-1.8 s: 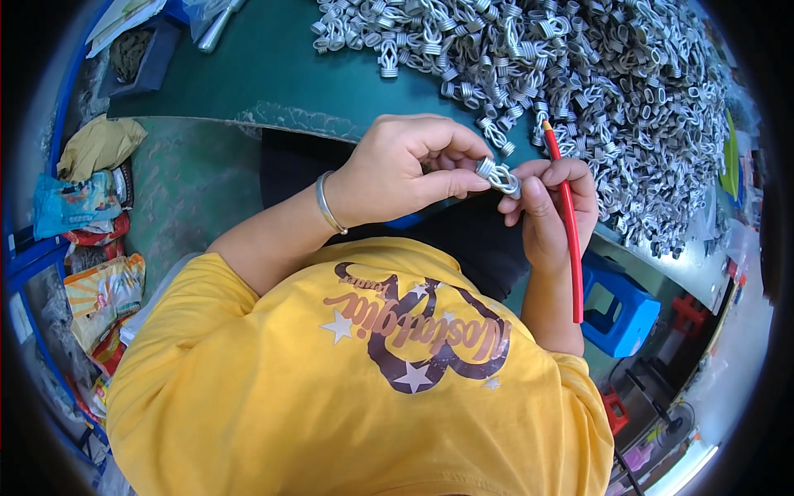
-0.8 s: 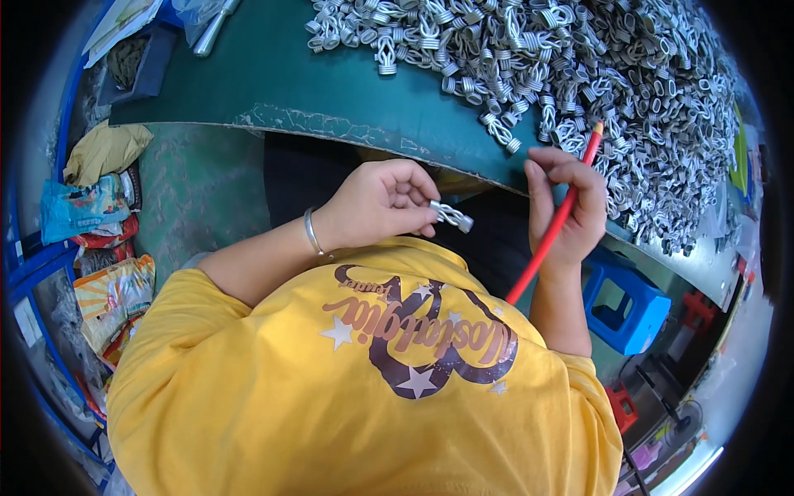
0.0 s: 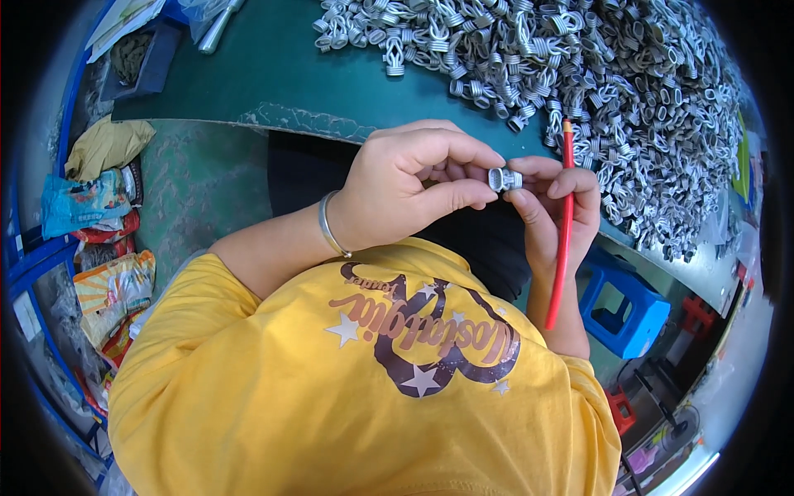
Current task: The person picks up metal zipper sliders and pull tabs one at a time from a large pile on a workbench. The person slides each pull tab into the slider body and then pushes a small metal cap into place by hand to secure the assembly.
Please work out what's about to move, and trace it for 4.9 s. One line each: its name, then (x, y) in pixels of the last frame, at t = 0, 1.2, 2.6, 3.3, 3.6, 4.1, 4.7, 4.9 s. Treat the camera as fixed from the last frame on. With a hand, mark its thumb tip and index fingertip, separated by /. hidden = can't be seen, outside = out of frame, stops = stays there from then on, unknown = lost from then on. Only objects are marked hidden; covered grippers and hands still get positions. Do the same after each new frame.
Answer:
red marking pencil: (567, 223) (567, 185) (534, 157) (575, 209) (579, 230) (569, 171) (577, 216) (571, 217)
silver knot-shaped metal piece: hidden hidden hidden hidden hidden (561, 134) (501, 168) (497, 176)
left hand: (480, 187)/(492, 161) (448, 215)/(461, 186) (420, 212)/(436, 189) (486, 182)/(497, 152) (476, 184)/(487, 161) (424, 211)/(436, 184) (479, 185)/(490, 152) (478, 191)/(492, 155)
right hand: (517, 191)/(554, 187) (545, 147)/(564, 150) (507, 132)/(538, 119) (533, 174)/(561, 170) (527, 196)/(574, 196) (553, 145)/(574, 140) (535, 170)/(557, 174) (521, 186)/(557, 183)

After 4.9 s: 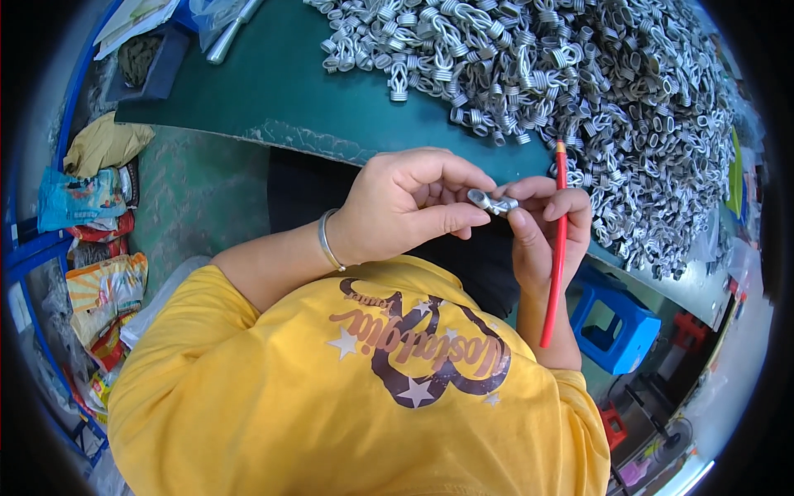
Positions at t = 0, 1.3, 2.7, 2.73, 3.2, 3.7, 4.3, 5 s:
red marking pencil: (561, 242) (574, 242) (585, 248) (579, 248) (575, 268) (573, 241) (574, 218) (543, 222)
silver knot-shaped metal piece: hidden hidden (525, 202) (516, 205) (502, 217) hidden hidden hidden
silver knot-shaped metal piece: hidden hidden hidden hidden (569, 167) (569, 167) (558, 180) (509, 185)
left hand: (473, 216)/(488, 182) (480, 209)/(490, 172) (477, 230)/(494, 197) (485, 226)/(501, 190) (468, 226)/(481, 204) (411, 218)/(422, 198) (459, 231)/(474, 213) (487, 195)/(499, 162)
right hand: (515, 212)/(549, 209) (536, 196)/(561, 198) (551, 210)/(571, 212) (545, 213)/(565, 213) (536, 230)/(578, 241) (569, 216)/(580, 219) (568, 188)/(579, 192) (519, 192)/(539, 192)

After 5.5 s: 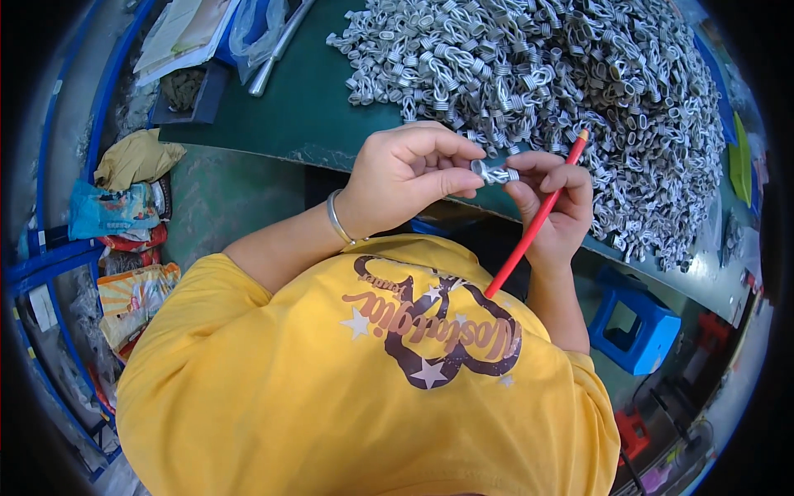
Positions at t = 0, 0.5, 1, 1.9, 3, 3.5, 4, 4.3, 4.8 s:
red marking pencil: (541, 216) (526, 216) (569, 115) (581, 193) (563, 195) (551, 210) (524, 112) (545, 176) (542, 202)
silver knot-shaped metal piece: (495, 174) (470, 176) (463, 134) hidden hidden hidden hidden hidden hidden
silver knot-shaped metal piece: hidden hidden (556, 76) (524, 135) hidden hidden hidden hidden hidden
silver knot-shaped metal piece: hidden hidden hidden hidden (514, 136) (498, 139) hidden hidden hidden
silver knot-shaped metal piece: hidden hidden hidden hidden hidden hidden hidden (505, 129) (503, 150)
handful of silver metal pieces: hidden hidden hidden (468, 120) (452, 116) (436, 122) (424, 135) (438, 127) (446, 137)
left hand: (468, 175)/(478, 154) (469, 139)/(496, 152) (487, 145)/(481, 142) (495, 143)/(499, 114) (490, 135)/(497, 116) (471, 130)/(484, 121) (454, 132)/(460, 131) (472, 137)/(480, 123) (479, 155)/(487, 135)
right hand: (511, 183)/(546, 180) (477, 191)/(523, 197) (548, 84)/(575, 85) (537, 162)/(592, 160) (535, 148)/(560, 154) (508, 177)/(564, 187) (507, 96)/(530, 92) (510, 142)/(548, 142) (516, 168)/(553, 170)

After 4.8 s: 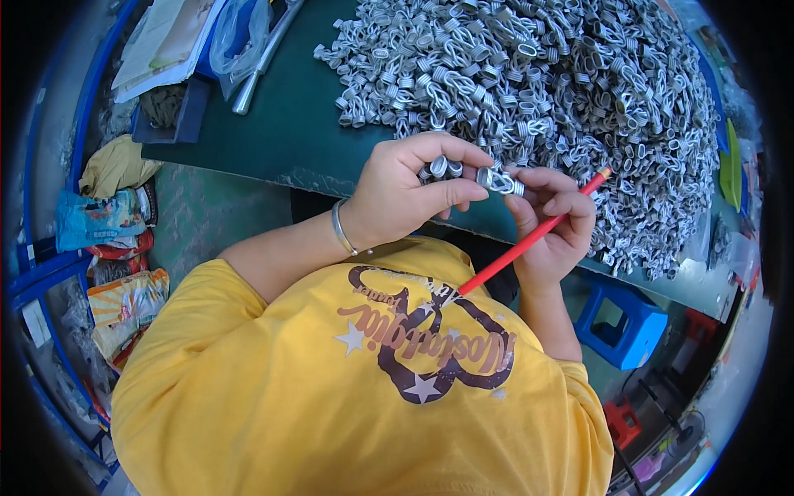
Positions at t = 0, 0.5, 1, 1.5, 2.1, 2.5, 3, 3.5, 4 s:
red marking pencil: (536, 234) (550, 222) (541, 153) (554, 188) (542, 225) (529, 225) (541, 201) (531, 234) (539, 239)
handful of silver metal pieces: (442, 169) (390, 215) hidden hidden hidden hidden hidden hidden hidden
silver knot-shaped metal piece: hidden hidden hidden (547, 147) (499, 175) (473, 191) (446, 173) hidden hidden
silver knot-shaped metal piece: hidden hidden hidden hidden hidden hidden (523, 156) (490, 189) (504, 190)
left hand: (475, 188)/(484, 166) (402, 188)/(422, 194) (409, 183)/(425, 187) (387, 250)/(396, 237) (480, 186)/(488, 167) (461, 194)/(466, 176) (435, 183)/(441, 162) (476, 195)/(486, 168) (469, 186)/(484, 170)
right hand: (512, 200)/(549, 202) (534, 176)/(558, 192) (537, 141)/(538, 134) (529, 159)/(570, 161) (530, 180)/(552, 183) (519, 191)/(537, 199) (531, 167)/(552, 175) (513, 193)/(531, 194) (510, 205)/(553, 216)

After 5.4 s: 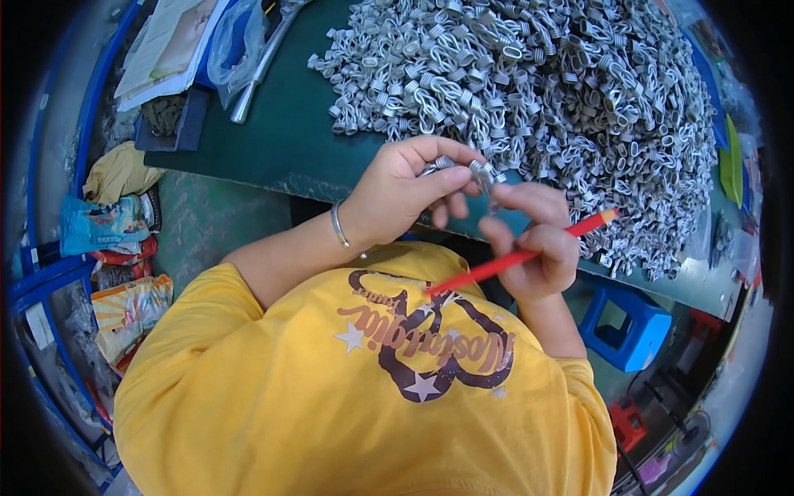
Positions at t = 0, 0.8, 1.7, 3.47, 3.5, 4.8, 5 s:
red marking pencil: (524, 254) (536, 215) (525, 233) (532, 192) (535, 198) (515, 214) (500, 157)
silver knot-shaped metal piece: hidden (503, 151) (486, 179) hidden hidden hidden hidden
handful of silver metal pieces: (437, 166) (437, 164) (432, 165) (433, 176) (434, 177) (418, 207) (414, 202)
left hand: (462, 168)/(480, 159) (470, 173)/(477, 161) (462, 169)/(467, 161) (465, 185)/(468, 175) (468, 185)/(471, 171) (442, 162)/(458, 172) (443, 164)/(445, 170)
right hand: (481, 229)/(527, 236) (511, 168)/(545, 192) (504, 192)/(534, 196) (514, 169)/(541, 170) (513, 171)/(542, 174) (490, 169)/(515, 179) (486, 126)/(506, 125)

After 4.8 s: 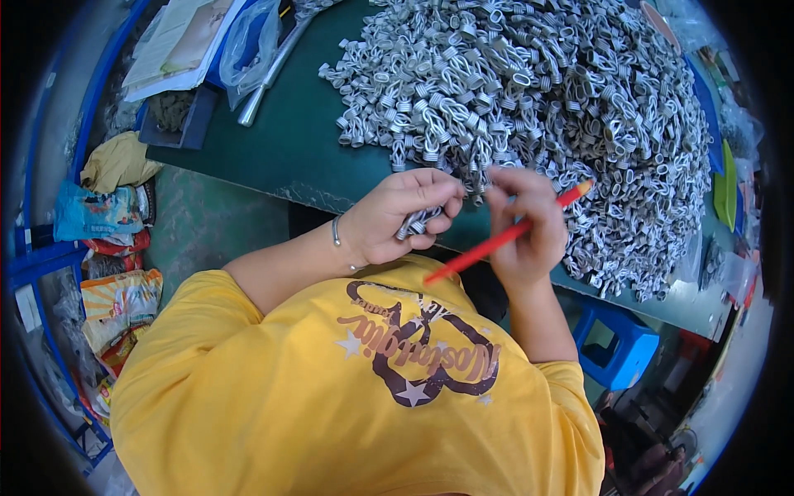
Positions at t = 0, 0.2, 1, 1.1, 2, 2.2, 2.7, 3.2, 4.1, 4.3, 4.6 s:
red marking pencil: (510, 233) (499, 179) (527, 239) (527, 241) (530, 260) (526, 268) (522, 257) (523, 256) (561, 278) (556, 284) (545, 280)
handful of silver metal pieces: (418, 222) (414, 217) (434, 182) (435, 183) (435, 193) (433, 192) (431, 194) (433, 197) stops
left hand: (444, 180)/(458, 191) (444, 182)/(445, 188) (465, 194)/(471, 176) (465, 198)/(470, 179) (467, 212)/(476, 192) (466, 204)/(475, 191) (463, 207)/(465, 194) (465, 208)/(466, 197) (468, 209)/(472, 189) stops
right hand: (489, 190)/(512, 201) (487, 148)/(506, 149) (503, 206)/(535, 207) (507, 206)/(537, 208) (505, 225)/(553, 225) (494, 232)/(553, 241) (501, 217)/(546, 227) (508, 213)/(545, 225) (556, 236)/(570, 206) (542, 251)/(542, 229) (506, 231)/(516, 229)

